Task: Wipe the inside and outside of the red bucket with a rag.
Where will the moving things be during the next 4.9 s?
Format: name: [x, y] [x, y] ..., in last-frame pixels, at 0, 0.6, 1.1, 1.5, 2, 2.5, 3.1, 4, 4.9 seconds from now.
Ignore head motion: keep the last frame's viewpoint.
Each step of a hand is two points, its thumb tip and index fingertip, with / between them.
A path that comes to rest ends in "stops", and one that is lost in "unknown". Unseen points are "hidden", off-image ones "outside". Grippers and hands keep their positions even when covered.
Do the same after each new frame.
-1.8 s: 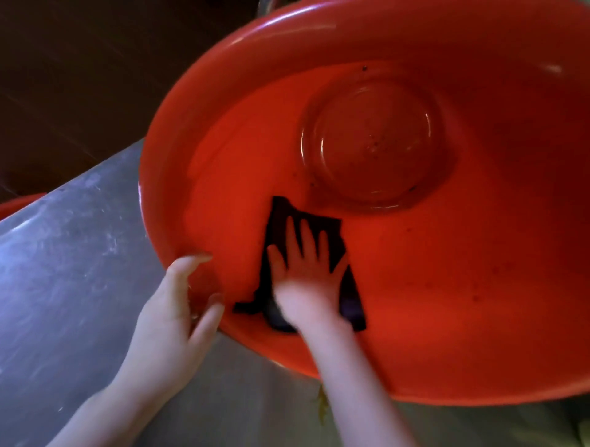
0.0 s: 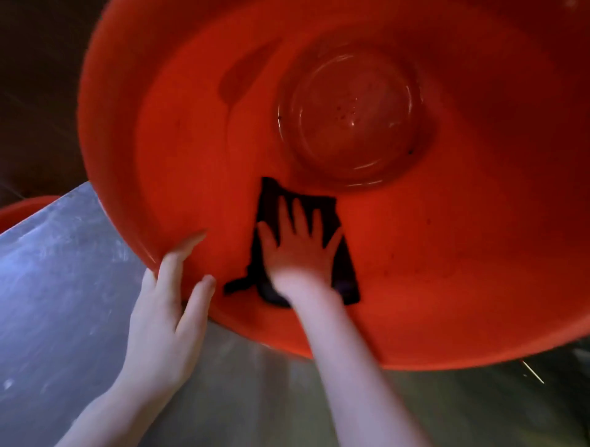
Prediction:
red bucket with wire handle: [350, 157] [347, 155] [410, 205] [419, 210] [385, 176] [382, 168] [389, 169] [369, 170] [426, 135]
black and yellow rag: [301, 244] [298, 233] [333, 239] [342, 251] [288, 270] [299, 269] [313, 210] [311, 206] [270, 238]
left hand: [209, 281]/[207, 234] [201, 271]/[204, 234] [257, 303]/[257, 260] [212, 233]/[233, 178] [234, 299]/[231, 244] [239, 298]/[237, 241] [186, 221]/[172, 151] [216, 256]/[201, 209] [222, 179]/[216, 150]
right hand: [264, 224]/[284, 196] [271, 206]/[290, 187] [316, 209]/[338, 203] [317, 225]/[335, 211] [250, 243]/[281, 210] [260, 244]/[286, 210] [291, 183]/[312, 173] [295, 175]/[316, 173] [236, 207]/[261, 177]

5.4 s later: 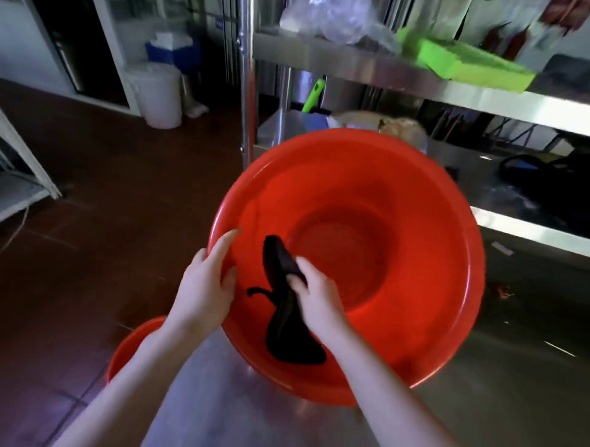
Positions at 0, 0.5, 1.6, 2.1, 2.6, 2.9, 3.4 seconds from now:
red bucket with wire handle: [348, 263] [355, 245] [344, 221] [342, 219] [349, 227] [350, 225] [353, 224]
black and yellow rag: [288, 304] [323, 234] [304, 215] [332, 250] [288, 267] [342, 252] [326, 271]
left hand: [232, 266]/[237, 226] [257, 196]/[275, 165] [248, 187]/[268, 151] [249, 185]/[267, 148] [248, 202]/[269, 167] [254, 204]/[275, 164] [260, 203]/[279, 163]
right hand: [291, 276]/[287, 261] [316, 230]/[315, 202] [295, 233]/[280, 209] [333, 260]/[317, 254] [272, 273]/[258, 259] [330, 265]/[329, 255] [314, 282]/[307, 279]

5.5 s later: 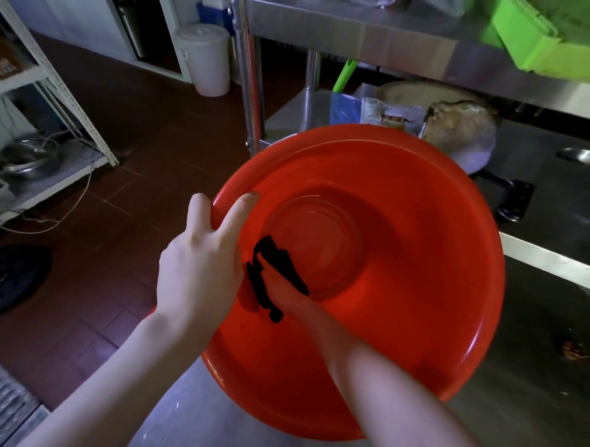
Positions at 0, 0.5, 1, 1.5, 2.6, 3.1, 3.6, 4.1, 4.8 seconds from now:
red bucket with wire handle: [348, 278] [345, 279] [350, 265] [348, 272] [337, 286] [272, 287] [267, 344] [185, 382] [131, 312]
black and yellow rag: [274, 275] [363, 236] [306, 218] [292, 231] [333, 292] [527, 355] [472, 438] [374, 386] [101, 295]
left hand: [220, 242]/[243, 190] [225, 248]/[251, 194] [217, 240]/[245, 192] [213, 241]/[237, 193] [202, 287]/[220, 226] [167, 296]/[158, 245] [404, 404]/[388, 343] [191, 359]/[194, 296] [70, 195]/[72, 199]
right hand: [263, 273]/[249, 281] [353, 260]/[355, 234] [282, 243]/[272, 221] [275, 233]/[276, 209] [371, 289]/[341, 264] outside/[572, 314] outside/[494, 398] [412, 378]/[388, 344] [68, 306]/[74, 238]

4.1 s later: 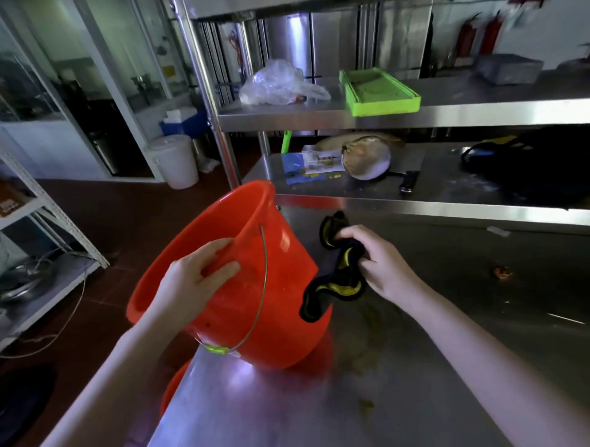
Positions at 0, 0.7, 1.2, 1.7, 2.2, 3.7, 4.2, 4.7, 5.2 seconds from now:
red bucket with wire handle: [242, 281] [190, 299] [218, 295] [219, 300] [197, 304] [197, 323] [206, 301] [228, 294] [227, 306]
black and yellow rag: [337, 272] [175, 282] [268, 284] [190, 287] [235, 284] [179, 314] [297, 298] [290, 292] [221, 289]
left hand: [242, 266]/[237, 239] [144, 235]/[140, 242] [181, 291]/[181, 255] [152, 254]/[160, 239] [137, 271]/[146, 252] [136, 264]/[135, 237] [162, 269]/[167, 243] [186, 276]/[193, 252] [175, 272]/[184, 247]
right hand: [357, 266]/[332, 242] [156, 294]/[153, 255] [255, 273]/[279, 247] [165, 279]/[184, 250] [213, 266]/[241, 245] [154, 311]/[173, 274] [292, 269]/[321, 259] [274, 276]/[301, 256] [196, 279]/[219, 249]

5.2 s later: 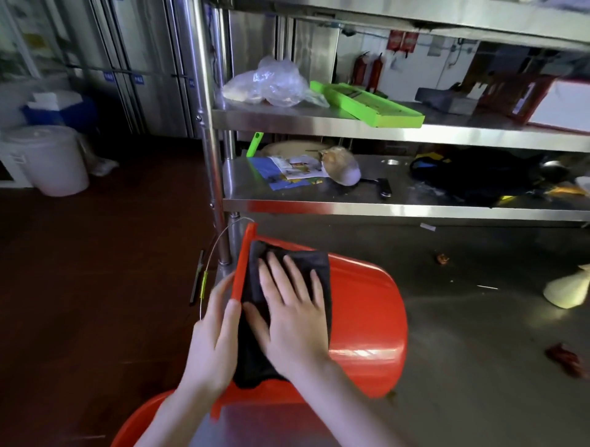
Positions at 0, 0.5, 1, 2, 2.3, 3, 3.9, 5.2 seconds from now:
red bucket with wire handle: [318, 324] [307, 337] [304, 346] [303, 365] [301, 372] [302, 390] [313, 381] [306, 331]
black and yellow rag: [280, 309] [364, 308] [353, 310] [276, 307] [265, 332] [286, 327] [291, 318] [278, 302]
left hand: [238, 296]/[238, 265] [239, 284]/[241, 252] [233, 307]/[236, 273] [210, 350]/[221, 317] [227, 260]/[209, 225] [233, 287]/[221, 262] [231, 320]/[230, 278] [223, 358]/[223, 328]
right hand: [248, 302]/[263, 263] [360, 277]/[371, 266] [337, 286]/[346, 266] [253, 284]/[267, 258] [234, 322]/[252, 281] [261, 297]/[266, 273] [269, 297]/[276, 263] [254, 286]/[267, 256]

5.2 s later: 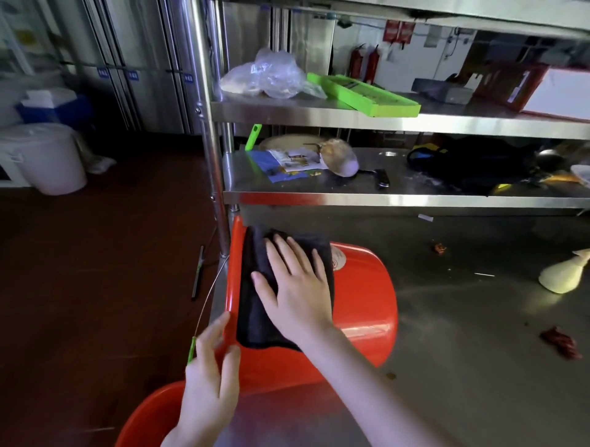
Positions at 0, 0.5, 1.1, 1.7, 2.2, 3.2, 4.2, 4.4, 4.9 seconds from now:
red bucket with wire handle: [309, 313] [298, 329] [297, 334] [301, 333] [304, 324] [300, 322] [311, 331] [311, 333] [308, 337]
black and yellow rag: [281, 288] [356, 296] [345, 297] [265, 326] [344, 282] [265, 327] [367, 301] [323, 283] [274, 301]
left hand: [229, 341]/[230, 311] [239, 256]/[236, 231] [237, 299]/[238, 262] [233, 244]/[236, 228] [240, 276]/[240, 247] [242, 241]/[222, 210] [242, 331]/[234, 289] [246, 339]/[237, 293] [198, 242]/[188, 246]
right hand: [257, 272]/[269, 244] [347, 269]/[359, 254] [328, 273]/[338, 254] [231, 323]/[242, 277] [329, 250]/[342, 245] [232, 331]/[246, 283] [363, 270]/[370, 256] [305, 249]/[312, 239] [247, 288]/[260, 256]

